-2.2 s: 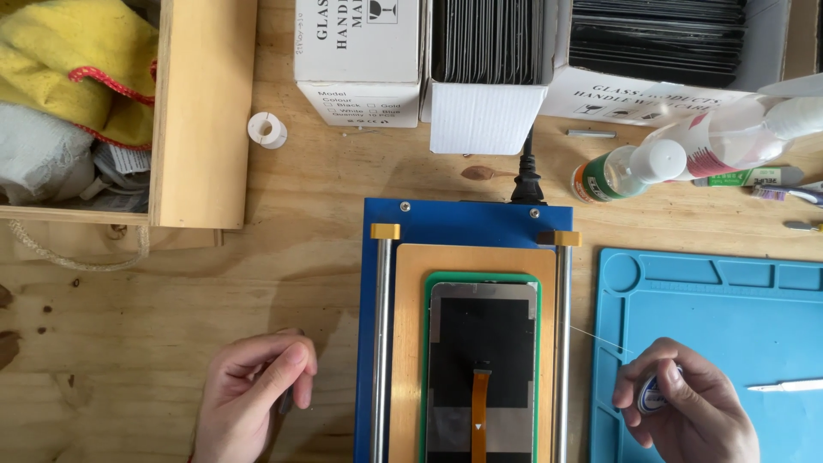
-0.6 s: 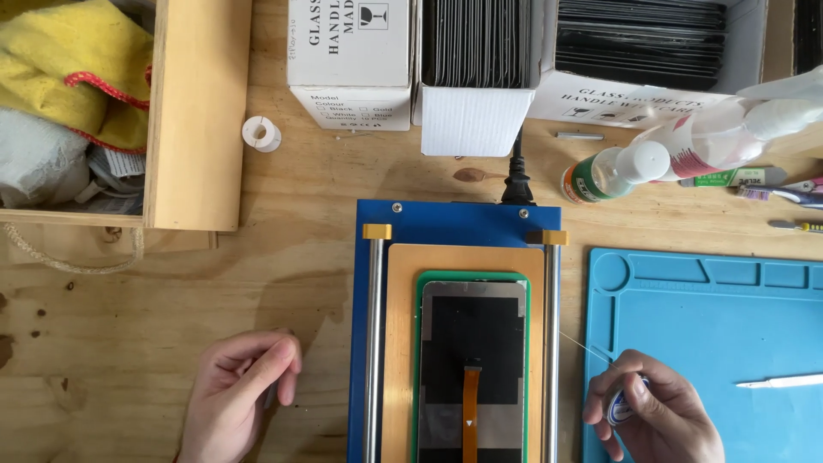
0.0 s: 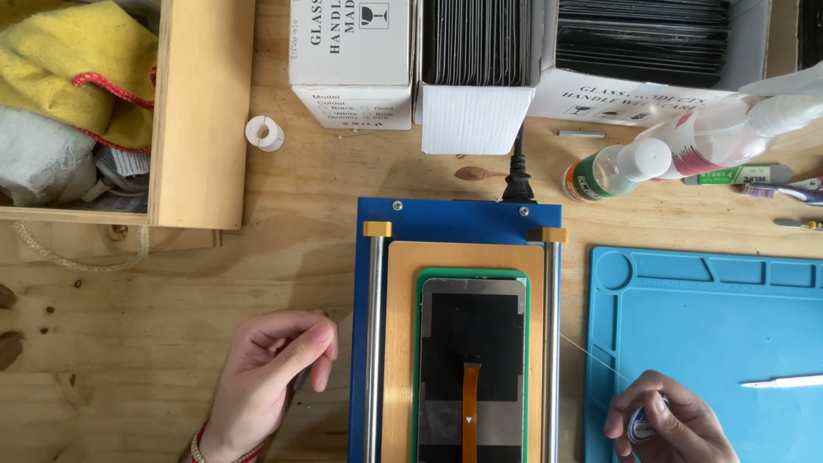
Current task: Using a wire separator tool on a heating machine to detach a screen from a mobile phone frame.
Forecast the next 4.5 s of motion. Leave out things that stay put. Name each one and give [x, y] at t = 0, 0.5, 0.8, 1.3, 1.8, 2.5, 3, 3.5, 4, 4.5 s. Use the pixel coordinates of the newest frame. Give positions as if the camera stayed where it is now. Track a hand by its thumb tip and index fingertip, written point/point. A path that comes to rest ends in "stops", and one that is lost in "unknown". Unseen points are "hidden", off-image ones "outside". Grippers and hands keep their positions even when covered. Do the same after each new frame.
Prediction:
small blue and white wire spool: [642, 423] [652, 403] [643, 393] [619, 376] [603, 373] [624, 402] [642, 419] [650, 407] [634, 391] [613, 381]
dark metal rod wire handle: [300, 378] [297, 389] [284, 401] [257, 425] [244, 420] [270, 397] [300, 386] [296, 396] [267, 413] [236, 435]
thin cutting wire: [586, 352] [585, 340] [584, 335] [575, 328] [573, 325] [583, 345] [586, 353] [589, 345] [580, 338] [572, 332]
left hand: [326, 327]/[332, 364] [323, 338]/[329, 376] [306, 349]/[315, 385] [275, 376]/[287, 403] [256, 374]/[271, 400] [287, 349]/[298, 378] [320, 338]/[330, 367] [318, 345]/[323, 384] [288, 364]/[297, 399] [254, 385]/[266, 418]
right hand: [647, 393]/[622, 407] [660, 373]/[631, 392] [652, 361]/[623, 377] [626, 352]/[595, 364] [608, 348]/[579, 363] [633, 379]/[609, 382] [653, 393]/[628, 405] [658, 377]/[631, 397] [639, 360]/[612, 382] [615, 353]/[591, 372]

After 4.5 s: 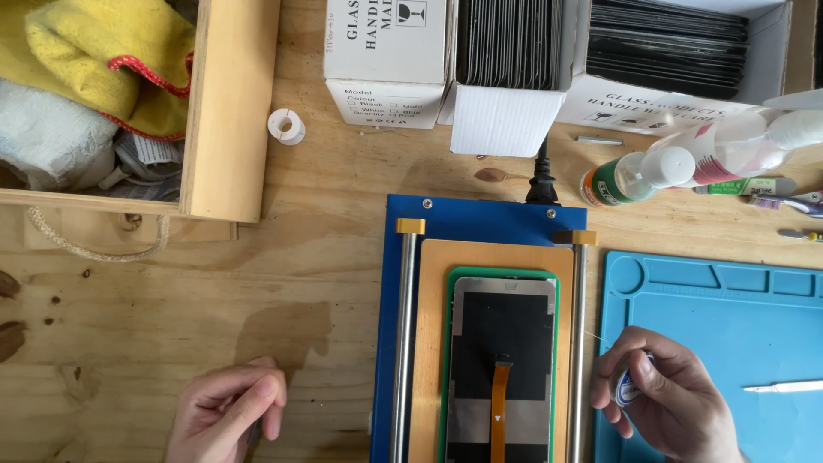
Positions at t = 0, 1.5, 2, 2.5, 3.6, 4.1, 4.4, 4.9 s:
small blue and white wire spool: [629, 385] [641, 429] [654, 437] [652, 413] [613, 393] [622, 407] [630, 411] [659, 422]
dark metal rod wire handle: [253, 433] [304, 384] [327, 377] [309, 392] [251, 416] [272, 401] [291, 398] [330, 386]
thin cutting wire: [593, 336] [602, 361] [606, 365] [601, 352] [592, 343] [592, 351] [599, 357] [609, 361]
left hand: [272, 382]/[282, 417] [331, 332]/[331, 372] [358, 326]/[355, 367] [334, 342]/[334, 384] [265, 369]/[277, 398] [287, 354]/[300, 380] [313, 350]/[322, 381] [356, 340]/[362, 370]
right hand: [631, 357]/[606, 375] [647, 400]/[620, 418] [659, 410]/[633, 426] [656, 385]/[629, 401] [615, 368]/[589, 387] [622, 381]/[601, 399] [633, 385]/[606, 406] [667, 396]/[638, 411]

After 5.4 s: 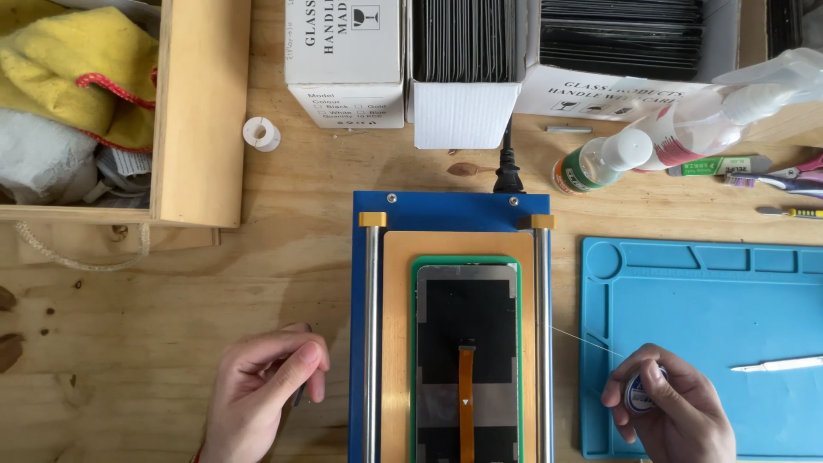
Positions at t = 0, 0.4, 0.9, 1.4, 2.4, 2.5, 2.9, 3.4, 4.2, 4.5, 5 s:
small blue and white wire spool: [640, 391] [618, 379] [592, 371] [601, 389] [633, 430] [634, 424] [626, 404] [601, 383] [603, 384] [622, 395] [637, 414]
dark metal rod wire handle: [297, 392] [262, 413] [222, 430] [244, 409] [302, 377] [302, 382] [289, 404] [259, 427] [248, 425] [269, 413] [297, 393]
thin cutting wire: [579, 338] [573, 332] [561, 330] [563, 337] [579, 362] [579, 359] [575, 349] [565, 337] [564, 341] [573, 349] [580, 360]
left hand: [317, 346]/[326, 379] [278, 362]/[290, 392] [235, 380]/[250, 409] [260, 360]/[272, 388] [331, 326]/[338, 361] [328, 330]/[336, 364] [309, 353]/[322, 389] [272, 380]/[286, 411] [261, 377]/[273, 410] [287, 365]/[298, 396] [325, 339]/[329, 378]
right hand: [649, 363]/[619, 383] [621, 351]/[594, 372] [592, 347]/[569, 364] [604, 363]/[581, 381] [635, 397]/[614, 419] [637, 392]/[614, 411] [628, 376]/[606, 394] [603, 357]/[580, 376] [611, 361]/[579, 373] [629, 370]/[599, 383] [643, 385]/[619, 404]

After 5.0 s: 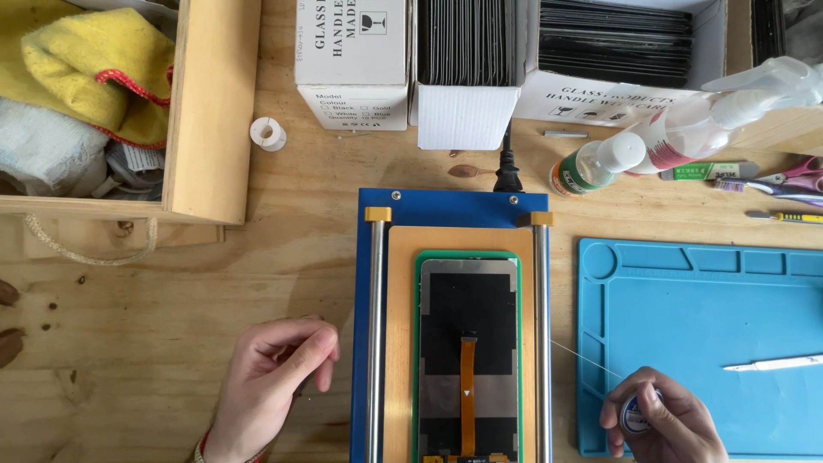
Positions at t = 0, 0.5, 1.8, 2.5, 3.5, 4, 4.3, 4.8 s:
small blue and white wire spool: [635, 413] [614, 384] [591, 385] [627, 409] [598, 375] [586, 368] [586, 381] [614, 401]
dark metal rod wire handle: [302, 385] [299, 392] [270, 413] [308, 387] [260, 431] [242, 429] [249, 407] [286, 388]
thin cutting wire: [580, 356] [570, 343] [567, 346] [573, 357] [565, 345] [568, 350] [570, 352] [573, 357]
left hand: [331, 332]/[334, 371] [319, 338]/[323, 380] [291, 364]/[302, 386] [335, 339]/[342, 370] [277, 379]/[292, 402] [253, 379]/[269, 399] [262, 359]/[275, 379] [306, 338]/[314, 365]
right hand: [641, 385]/[618, 404] [612, 356]/[590, 373] [593, 357]/[568, 376] [624, 379]/[605, 401] [593, 347]/[575, 375] [590, 344]/[565, 362] [589, 354]/[564, 375] [618, 373]/[594, 393]

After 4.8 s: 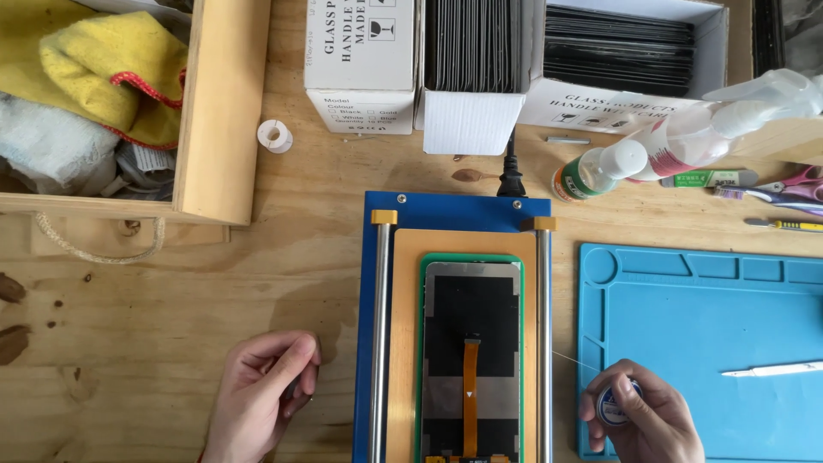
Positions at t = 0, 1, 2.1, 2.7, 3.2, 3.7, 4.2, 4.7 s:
small blue and white wire spool: [613, 405] [643, 405] [588, 393] [610, 411] [626, 424] [636, 402] [593, 389] [586, 389]
dark metal rod wire handle: [289, 390] [297, 406] [249, 431] [279, 408] [312, 392] [304, 412] [269, 456] [251, 455]
left hand: [310, 340]/[317, 367] [316, 356]/[322, 394] [262, 386]/[275, 405] [298, 360]/[307, 384] [333, 348]/[336, 379] [323, 366]/[330, 405] [284, 410]/[297, 437] [262, 411]/[277, 432]
right hand: [618, 378]/[594, 398] [648, 379]/[622, 397] [592, 369]/[567, 386] [613, 385]/[589, 404] [629, 396]/[609, 414] [640, 375]/[617, 392] [594, 365]/[572, 379] [588, 365]/[562, 381]

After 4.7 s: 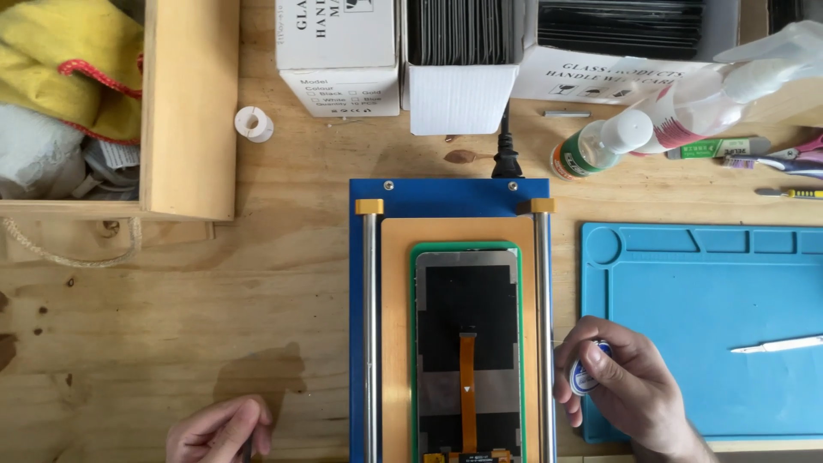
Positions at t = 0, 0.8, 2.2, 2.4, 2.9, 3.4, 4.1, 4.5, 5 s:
small blue and white wire spool: [584, 373] [613, 404] [608, 379] [600, 373] [581, 374] [611, 395] [630, 388] [617, 379] [588, 373]
dark metal rod wire handle: [244, 450] [285, 421] [262, 435] [250, 446] [242, 444] [256, 422] [287, 412] [269, 433] outside
thin cutting wire: hidden [566, 367] [563, 349] [564, 351] [565, 354] [567, 357] [578, 358] [569, 353] hidden
left hand: [253, 405]/[271, 426] [291, 378]/[304, 403] [276, 388]/[291, 409] [261, 399]/[276, 418] [251, 403]/[269, 411] [270, 377]/[285, 396] [307, 364]/[320, 389] [287, 385]/[299, 409] [254, 426]/[270, 453]
right hand: [585, 348]/[558, 365] [610, 374]/[589, 403] [608, 351]/[584, 370] [599, 345]/[573, 364] [586, 352]/[561, 361] [613, 370]/[590, 385] [634, 357]/[607, 377] [621, 348]/[595, 368] [590, 349]/[568, 361]

